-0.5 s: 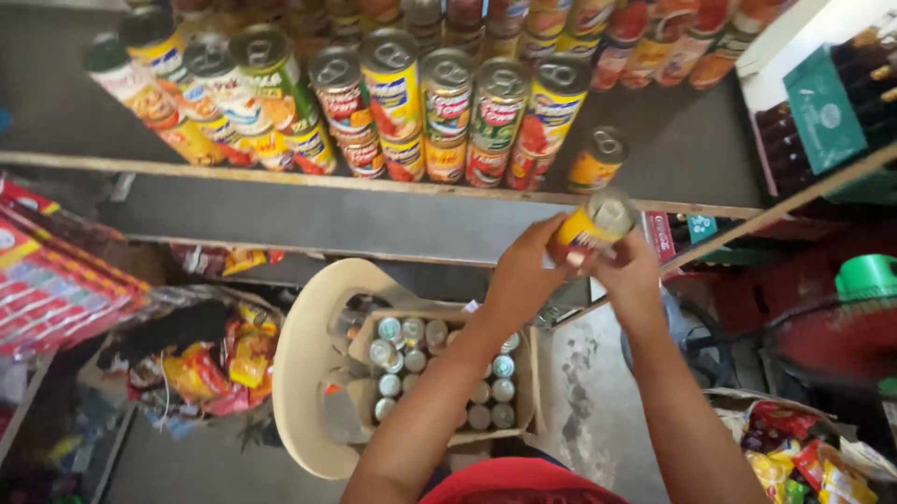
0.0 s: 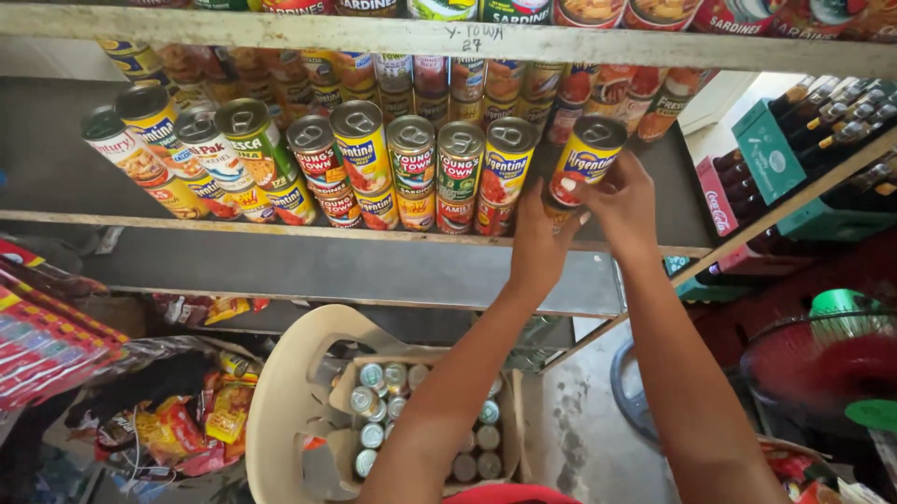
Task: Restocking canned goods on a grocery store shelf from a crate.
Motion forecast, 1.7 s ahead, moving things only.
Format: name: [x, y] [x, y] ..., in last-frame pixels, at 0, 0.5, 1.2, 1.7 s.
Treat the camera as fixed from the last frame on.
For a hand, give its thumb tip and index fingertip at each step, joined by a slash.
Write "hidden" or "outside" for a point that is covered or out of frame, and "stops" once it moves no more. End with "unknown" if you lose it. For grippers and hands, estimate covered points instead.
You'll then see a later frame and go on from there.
tall yellow Argentina can: [584, 162] [575, 168] [555, 170] [549, 178]
small orange-yellow can: [559, 209] [552, 211] [531, 221] [531, 221]
left hand: [586, 217]/[538, 179] [568, 211]/[539, 181] [537, 269]/[513, 234] [466, 302]/[454, 281]
right hand: [570, 185]/[586, 150] [560, 194]/[584, 157] [545, 216]/[551, 186] [560, 241]/[597, 215]

